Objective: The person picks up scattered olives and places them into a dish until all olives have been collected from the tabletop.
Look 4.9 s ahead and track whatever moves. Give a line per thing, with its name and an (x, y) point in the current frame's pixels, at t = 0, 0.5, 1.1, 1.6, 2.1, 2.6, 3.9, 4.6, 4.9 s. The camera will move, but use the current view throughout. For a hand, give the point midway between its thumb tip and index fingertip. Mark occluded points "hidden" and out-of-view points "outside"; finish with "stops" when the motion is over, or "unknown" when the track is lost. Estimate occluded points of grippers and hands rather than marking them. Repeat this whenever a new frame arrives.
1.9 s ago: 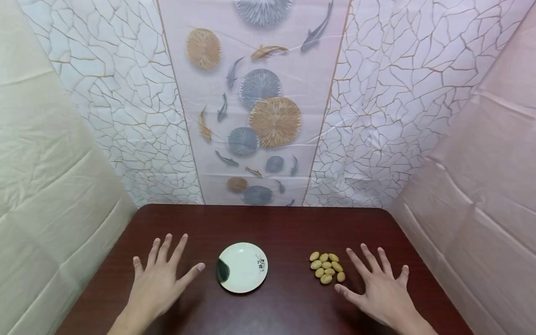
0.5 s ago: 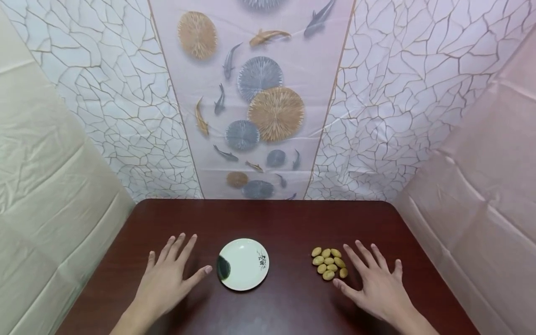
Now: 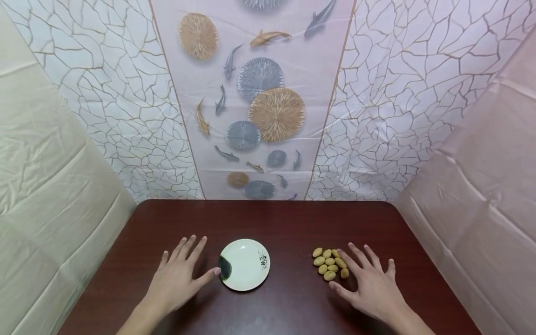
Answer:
yellow-green olive: (329, 275) (329, 275) (329, 275) (329, 275) (329, 275) (323, 271) (295, 268) (281, 267) (276, 267)
right hand: (338, 265) (336, 274) (333, 276) (333, 275) (333, 274) (327, 270) (300, 267) (287, 267) (282, 267)

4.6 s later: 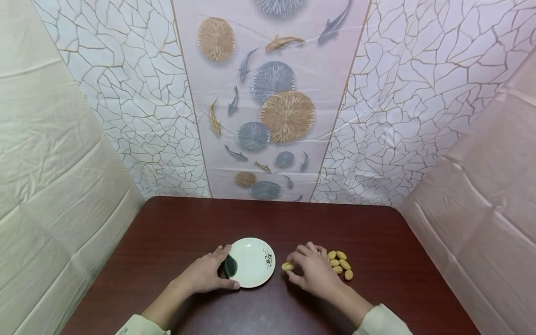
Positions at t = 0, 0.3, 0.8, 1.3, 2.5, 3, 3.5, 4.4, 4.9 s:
yellow-green olive: (287, 266) (283, 265) (273, 264) (264, 263) (260, 268) stops
right hand: (293, 266) (288, 265) (278, 265) (271, 263) (265, 264) (269, 263) (275, 263) (293, 265) (305, 264)

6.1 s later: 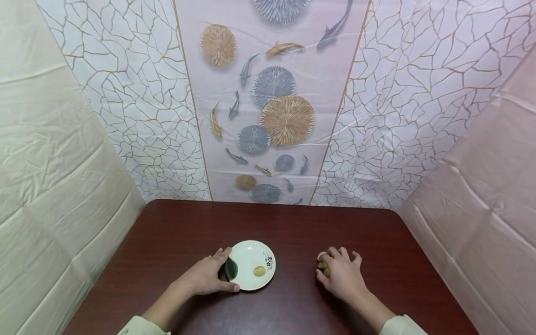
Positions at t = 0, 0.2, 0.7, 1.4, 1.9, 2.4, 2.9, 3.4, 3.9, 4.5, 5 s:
yellow-green olive: (322, 265) (322, 265) (322, 264) (318, 263) (309, 262) (293, 264) (282, 265) (276, 266) (268, 267) (259, 251) (259, 251)
right hand: (323, 266) (325, 265) (325, 265) (322, 264) (313, 264) (298, 263) (287, 265) (280, 266) (276, 266) (286, 268) (297, 269)

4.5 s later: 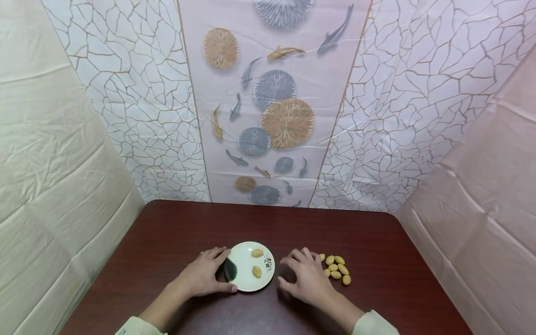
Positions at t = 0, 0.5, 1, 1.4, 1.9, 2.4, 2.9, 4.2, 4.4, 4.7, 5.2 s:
yellow-green olive: (346, 280) (346, 280) (346, 280) (346, 280) (346, 280) (346, 280) (346, 280) (346, 280) (340, 278) (333, 275) (321, 273)
right hand: (285, 269) (296, 270) (312, 269) (324, 272) (334, 277) (341, 285) (344, 289) (343, 280) (339, 277) (334, 275) (321, 272)

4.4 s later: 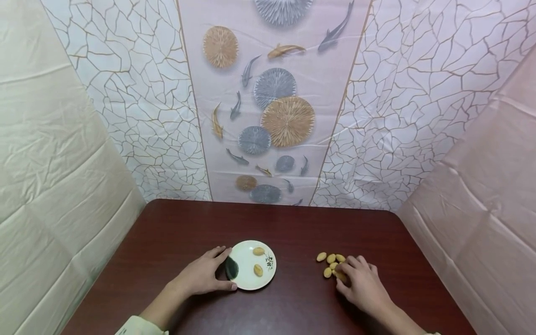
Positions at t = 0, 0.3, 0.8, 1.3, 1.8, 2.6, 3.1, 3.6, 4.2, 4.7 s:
yellow-green olive: (342, 276) (335, 274) (322, 272) (298, 271) (287, 271) (270, 273) (266, 263) stops
right hand: (340, 275) (335, 274) (322, 271) (299, 271) (287, 271) (274, 268) (285, 268) (308, 270) (328, 272) (340, 274)

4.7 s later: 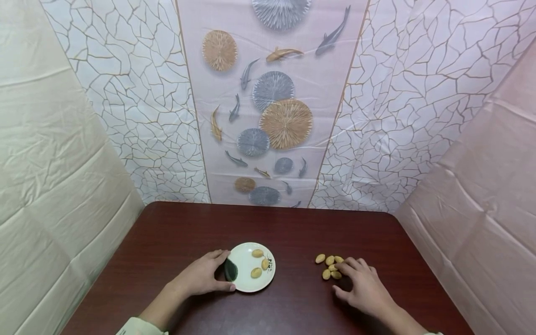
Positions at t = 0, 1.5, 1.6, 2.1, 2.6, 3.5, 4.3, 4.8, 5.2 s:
yellow-green olive: hidden (345, 269) (344, 269) (332, 268) (312, 267) (282, 271) (269, 273) (261, 271) (261, 271)
right hand: (338, 275) (345, 270) (344, 269) (332, 268) (315, 267) (285, 271) (274, 271) (276, 268) (286, 269)

